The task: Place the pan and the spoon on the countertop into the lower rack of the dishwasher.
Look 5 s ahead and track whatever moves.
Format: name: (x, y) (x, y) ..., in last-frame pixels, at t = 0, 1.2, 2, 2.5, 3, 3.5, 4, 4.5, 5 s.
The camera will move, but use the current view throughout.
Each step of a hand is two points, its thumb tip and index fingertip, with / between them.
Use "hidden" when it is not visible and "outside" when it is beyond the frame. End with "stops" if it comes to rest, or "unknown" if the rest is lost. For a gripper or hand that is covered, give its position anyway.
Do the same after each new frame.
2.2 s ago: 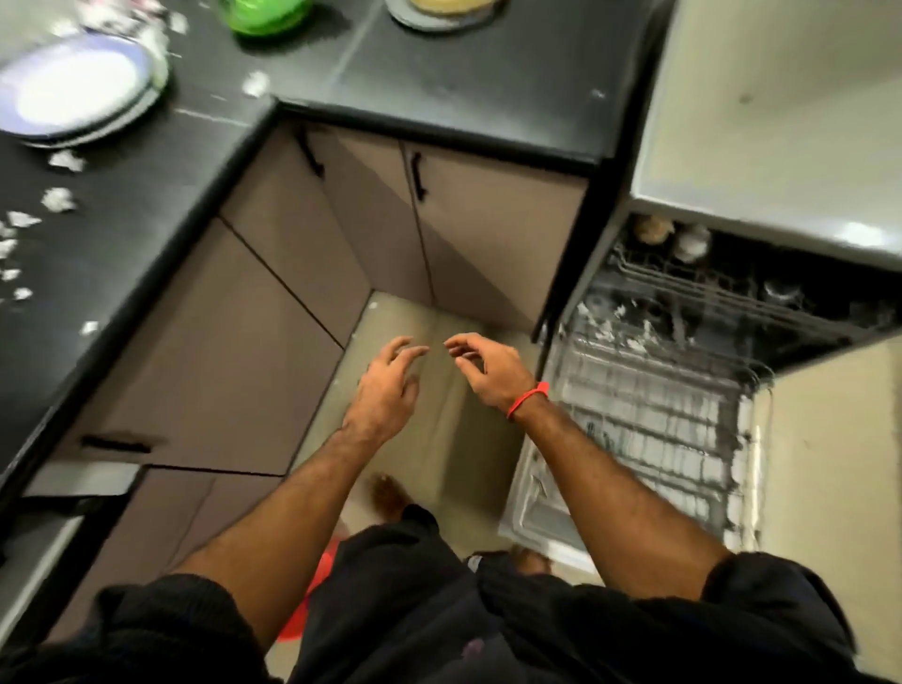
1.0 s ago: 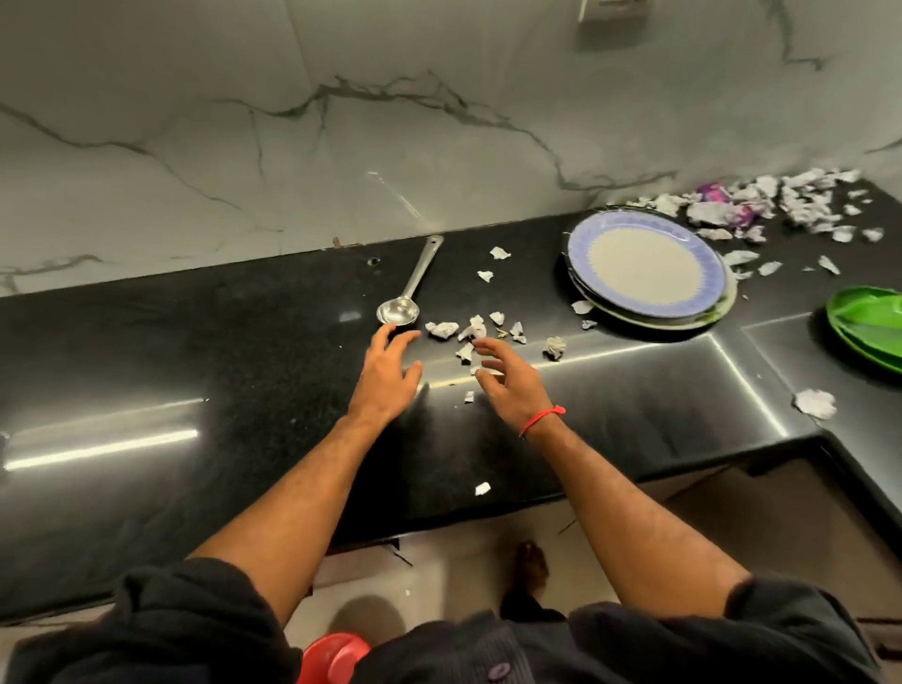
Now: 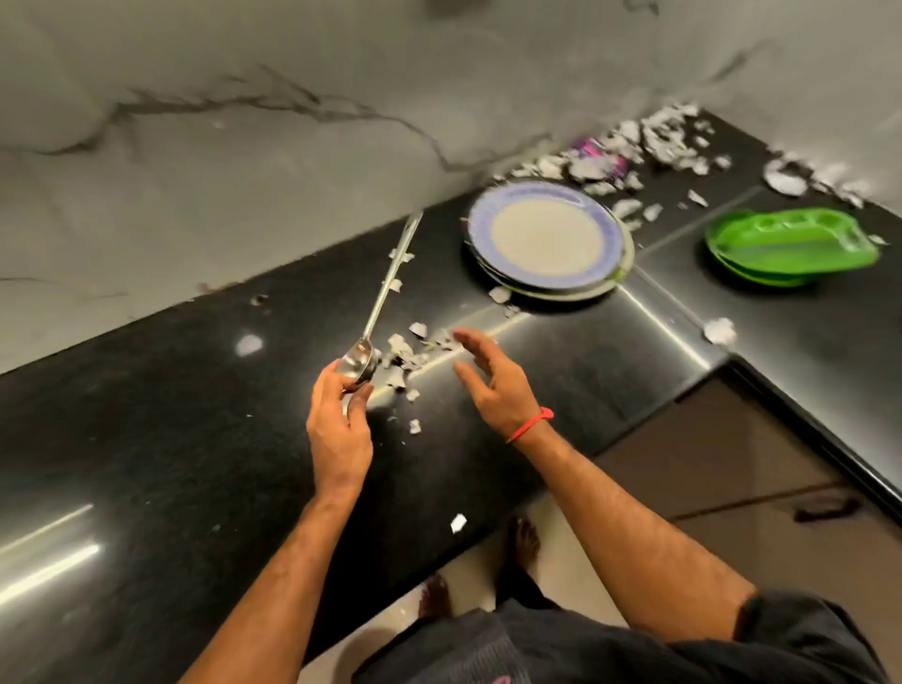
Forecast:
steel ladle spoon: (375, 319) outside outside outside stops
left hand: (364, 387)/(361, 375) outside outside outside outside outside outside outside outside
right hand: (456, 363)/(454, 332) outside outside outside outside outside outside outside outside

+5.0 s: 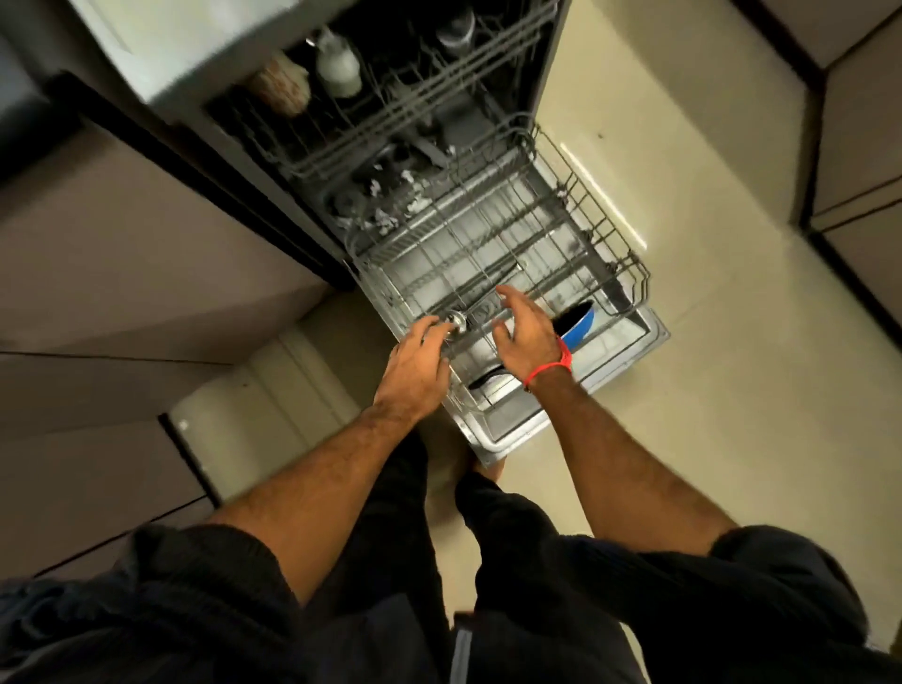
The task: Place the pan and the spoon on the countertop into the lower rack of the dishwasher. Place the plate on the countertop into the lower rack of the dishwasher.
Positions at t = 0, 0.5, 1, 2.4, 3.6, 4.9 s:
purple-rimmed plate: hidden hidden hidden outside outside (631, 229)
left hand: (443, 360)/(450, 322) (152, 425)/(125, 360) outside outside outside (577, 195)/(571, 197)
right hand: (498, 324)/(499, 287) (200, 354)/(161, 312) outside outside (2, 286)/(2, 263) (680, 290)/(679, 280)

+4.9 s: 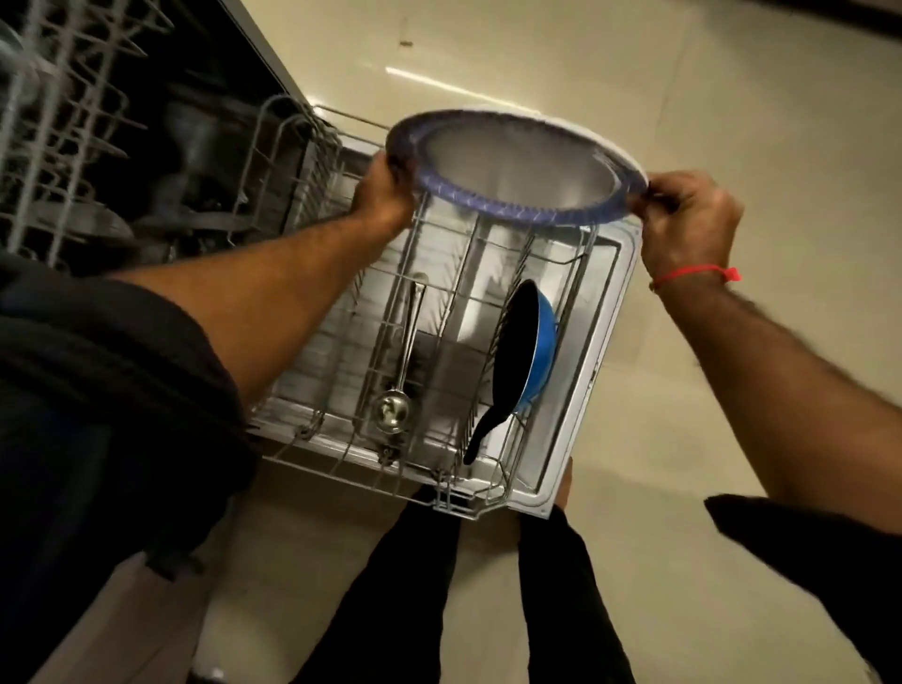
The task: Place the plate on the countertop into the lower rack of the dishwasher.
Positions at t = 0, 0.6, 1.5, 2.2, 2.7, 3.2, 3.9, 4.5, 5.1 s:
purple-rimmed plate: (516, 168) (514, 177) (495, 185) stops
left hand: (410, 166)/(408, 170) (428, 214)/(425, 198) outside unknown
right hand: (644, 207)/(631, 191) (614, 210)/(598, 200) (330, 590)/(236, 552) unknown

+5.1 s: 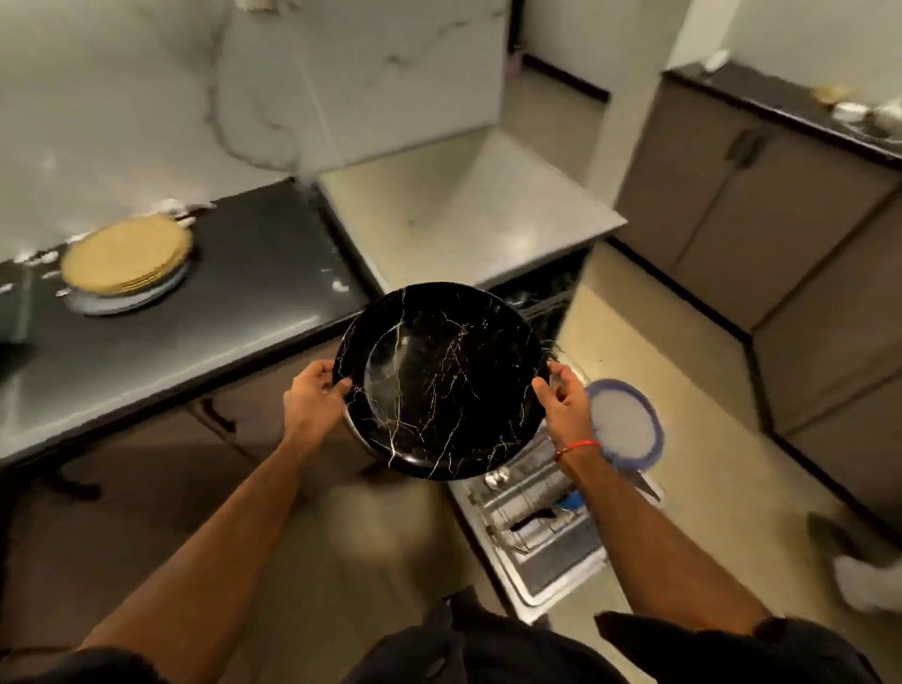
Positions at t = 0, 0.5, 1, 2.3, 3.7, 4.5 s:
black marbled plate: (443, 381) (633, 382) (672, 375) (611, 418) hidden hidden
left hand: (349, 383)/(344, 370) (555, 345)/(544, 340) (611, 338)/(608, 339) (563, 414)/(564, 398) outside outside
right hand: (536, 384)/(537, 372) (716, 447)/(730, 438) (729, 436)/(739, 431) (637, 458)/(655, 442) (67, 418)/(13, 415) outside

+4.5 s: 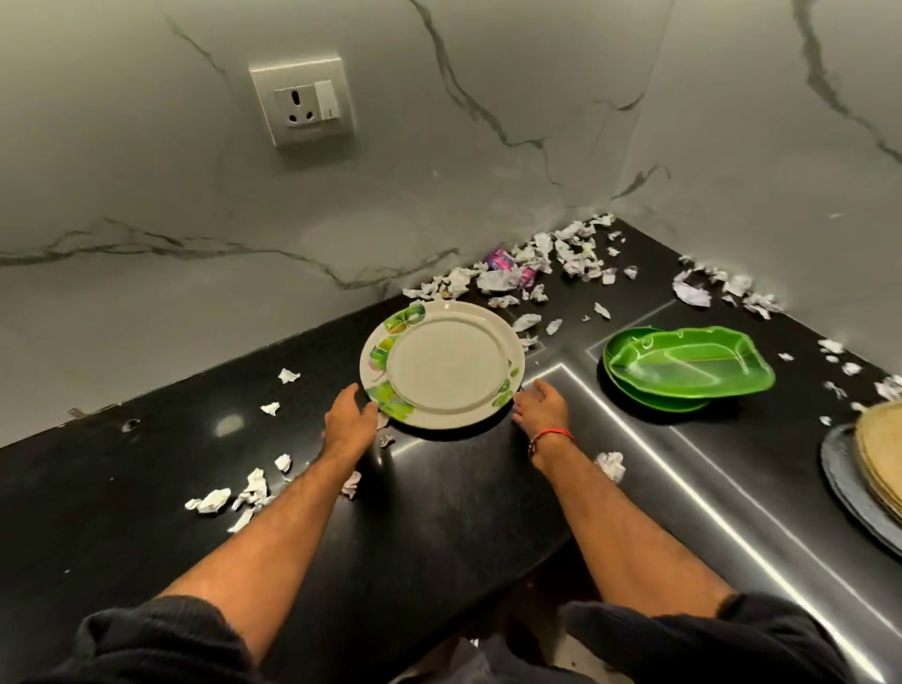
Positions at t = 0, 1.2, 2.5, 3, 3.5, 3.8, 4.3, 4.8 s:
small white plate: (447, 364) (443, 418) outside outside outside outside outside outside
large white plate with green leaf print: (441, 365) (441, 429) stops
left hand: (374, 403)/(354, 387) (386, 480)/(370, 492) outside outside outside outside outside outside
right hand: (508, 396)/(532, 384) (487, 445)/(533, 434) outside unknown

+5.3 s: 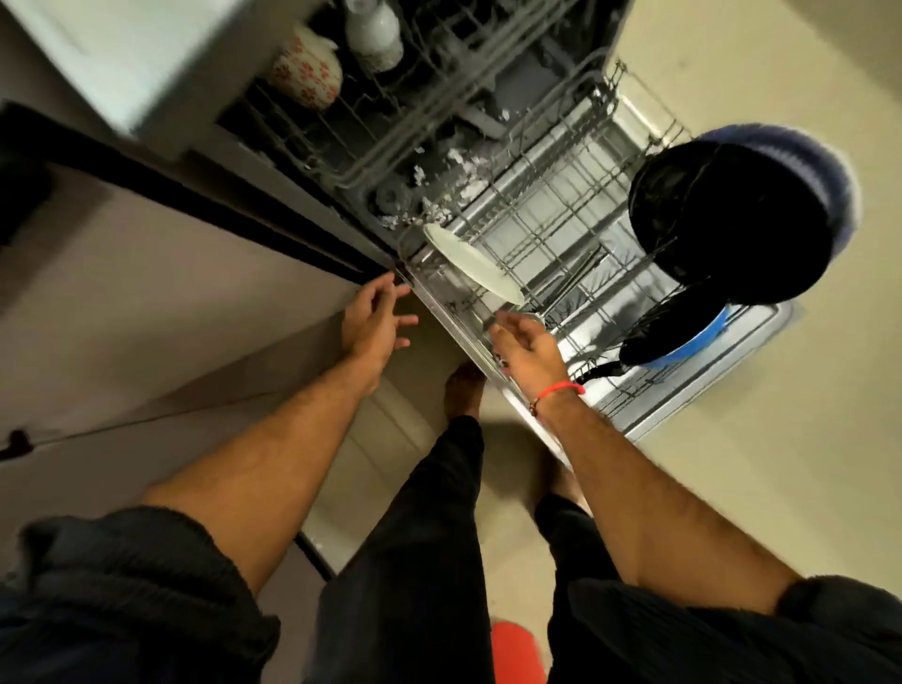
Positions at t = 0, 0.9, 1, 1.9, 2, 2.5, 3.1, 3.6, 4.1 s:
left hand: (390, 284)/(390, 276) outside outside outside outside outside outside outside outside
right hand: (491, 330)/(491, 320) outside outside outside outside outside outside outside (62, 433)/(145, 338)

